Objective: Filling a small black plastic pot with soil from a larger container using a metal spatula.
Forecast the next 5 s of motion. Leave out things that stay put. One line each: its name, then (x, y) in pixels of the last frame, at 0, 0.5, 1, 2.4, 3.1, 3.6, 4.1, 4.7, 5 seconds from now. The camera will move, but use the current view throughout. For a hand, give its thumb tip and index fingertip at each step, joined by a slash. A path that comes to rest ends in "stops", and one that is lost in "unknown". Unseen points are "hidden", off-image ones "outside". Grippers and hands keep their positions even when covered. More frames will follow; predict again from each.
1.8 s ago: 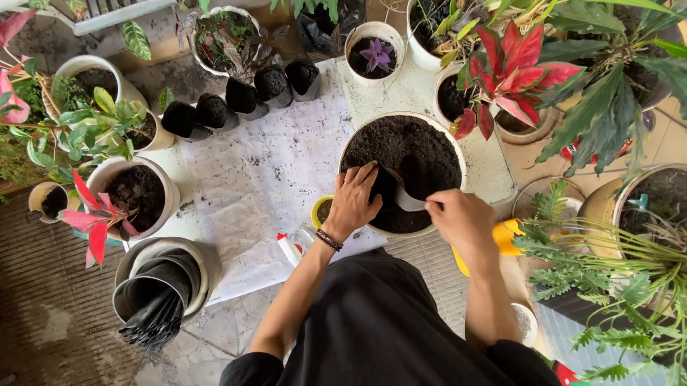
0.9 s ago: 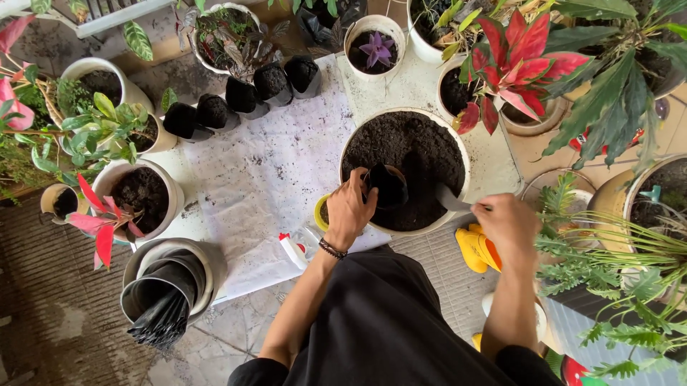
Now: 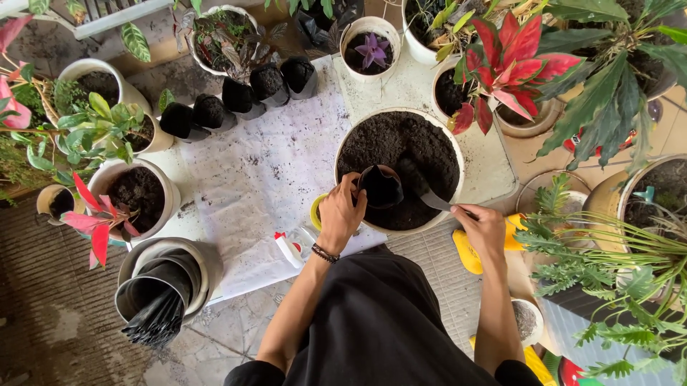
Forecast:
metal spatula: (434, 199) (440, 212) (404, 202) (406, 201) (442, 183) (433, 188) (450, 190) (407, 191) (407, 186)
left hand: (362, 194)/(358, 176) (363, 193)/(359, 174) (361, 193)/(357, 174) (362, 191)/(360, 172) (385, 213)/(382, 205) (381, 207)/(380, 207) stops
right hand: (452, 209)/(455, 206) (469, 220)/(466, 215) (423, 199)/(421, 197) (430, 198)/(429, 214) (453, 193)/(456, 187) (447, 196)/(451, 192) (476, 200)/(478, 194) (421, 182)/(426, 190) (427, 173)/(436, 188)

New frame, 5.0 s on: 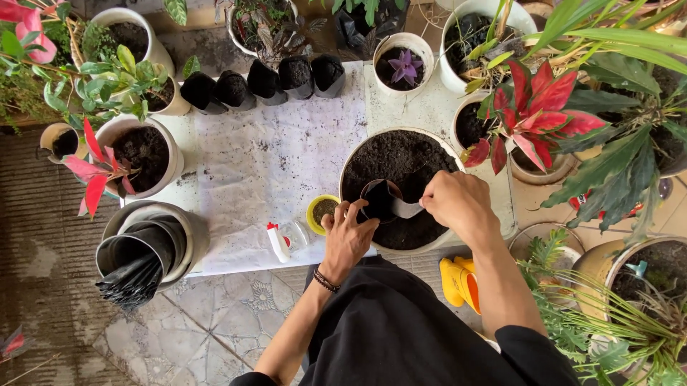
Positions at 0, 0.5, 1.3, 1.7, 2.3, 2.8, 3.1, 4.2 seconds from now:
metal spatula: (406, 209) (391, 208) (407, 204) (406, 208) (398, 205) (392, 214) (400, 216) (408, 206)
left hand: (376, 222)/(376, 226) (374, 221)/(371, 223) (363, 201)/(359, 188) (373, 220)/(385, 208) (364, 220)/(373, 222) (367, 221)/(371, 225) (366, 220)/(372, 225) (372, 224)/(372, 228)
right hand: (428, 201)/(434, 219) (411, 205)/(413, 220) (430, 199)/(432, 216) (431, 204)/(436, 219) (422, 198)/(425, 217) (412, 207)/(420, 223) (423, 204)/(431, 215) (431, 199)/(432, 214)

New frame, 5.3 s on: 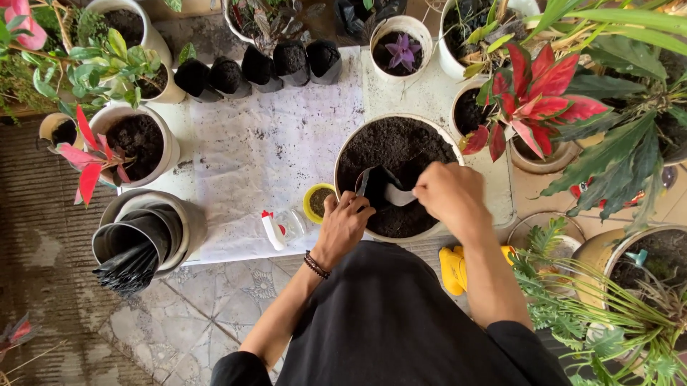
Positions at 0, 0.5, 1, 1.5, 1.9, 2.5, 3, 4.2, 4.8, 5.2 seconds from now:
metal spatula: (399, 196) (448, 193) (446, 197) (459, 188) (451, 182) (441, 189) (445, 192) (396, 205) (389, 200) (392, 205)
left hand: (366, 212)/(372, 212) (348, 192)/(346, 184) (354, 193)/(354, 196) (353, 194)/(354, 195) (352, 193)/(355, 193) (356, 190)/(353, 180) (365, 202)/(364, 196) (356, 197)/(360, 189) (356, 192)/(358, 185) (352, 189)/(352, 183)
right hand: (422, 191)/(423, 212) (475, 201)/(475, 203) (470, 205)/(471, 205) (482, 204)/(483, 203) (463, 198)/(463, 194) (453, 200)/(457, 195) (467, 205)/(469, 204) (416, 203)/(423, 224) (412, 197)/(417, 217) (414, 200)/(418, 216)

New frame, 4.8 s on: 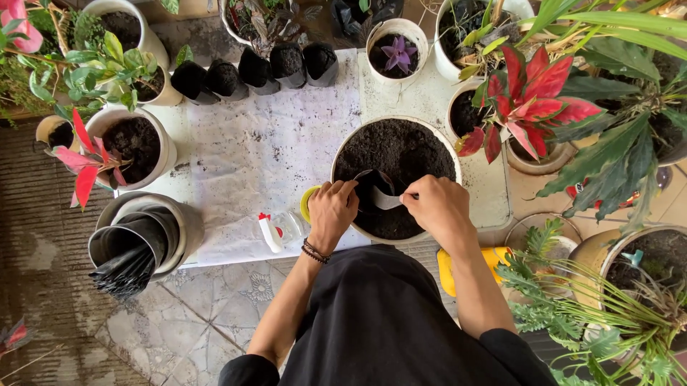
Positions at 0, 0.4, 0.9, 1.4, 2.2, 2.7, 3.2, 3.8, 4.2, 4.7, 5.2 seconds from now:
metal spatula: (386, 200) (390, 206) (384, 201) (390, 198) (436, 181) (425, 193) (445, 201) (399, 206) (398, 203) (386, 204) (393, 200)
left hand: (353, 193)/(356, 186) (349, 190)/(350, 184) (350, 194)/(350, 185) (351, 194)/(352, 184) (352, 196)/(350, 186) (358, 199)/(360, 191) (360, 213)/(361, 212) stops
right hand: (409, 197)/(414, 217) (411, 200)/(415, 217) (405, 193)/(412, 213) (413, 189)/(420, 212) (445, 193)/(445, 191) (440, 202)/(439, 199) (471, 211)/(469, 208) (426, 204)/(430, 223) (426, 203)/(437, 225) (409, 201)/(421, 219) (412, 202)/(418, 221)

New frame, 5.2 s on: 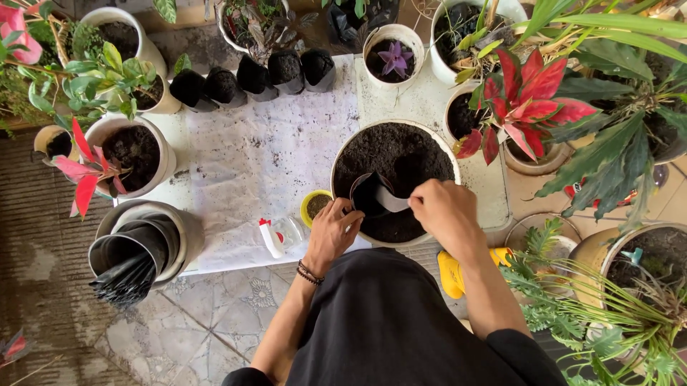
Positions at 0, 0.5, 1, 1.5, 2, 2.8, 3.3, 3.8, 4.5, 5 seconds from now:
metal spatula: (393, 202) (458, 191) (432, 201) (442, 204) (416, 215) (387, 212) (386, 206) (380, 208) (392, 198) (443, 193)
right hand: (412, 203)/(418, 222) (474, 210)/(475, 207) (445, 209)/(446, 206) (464, 216)/(463, 213) (444, 221)/(440, 220) (412, 211)/(417, 230) (414, 202)/(423, 221) (405, 200)/(415, 217) (416, 197)/(423, 218) (473, 205)/(473, 205)

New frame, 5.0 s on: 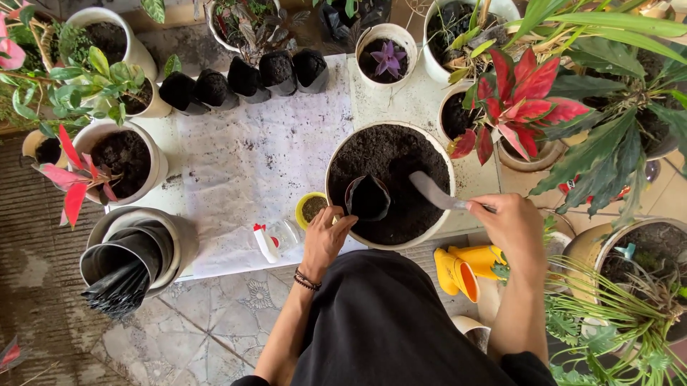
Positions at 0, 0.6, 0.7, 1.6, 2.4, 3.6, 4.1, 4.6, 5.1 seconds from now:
metal spatula: (438, 196) (421, 211) (427, 210) (392, 206) (384, 212) (418, 198) (426, 198) (416, 220) (400, 220)
right hand: (468, 207)/(468, 207) (434, 219)/(435, 216) (441, 220)/(441, 217) (417, 208)/(411, 207) (407, 212)/(402, 216) (433, 210)/(433, 205) (447, 211)/(445, 207) (451, 228)/(446, 224) (432, 224)/(426, 223)

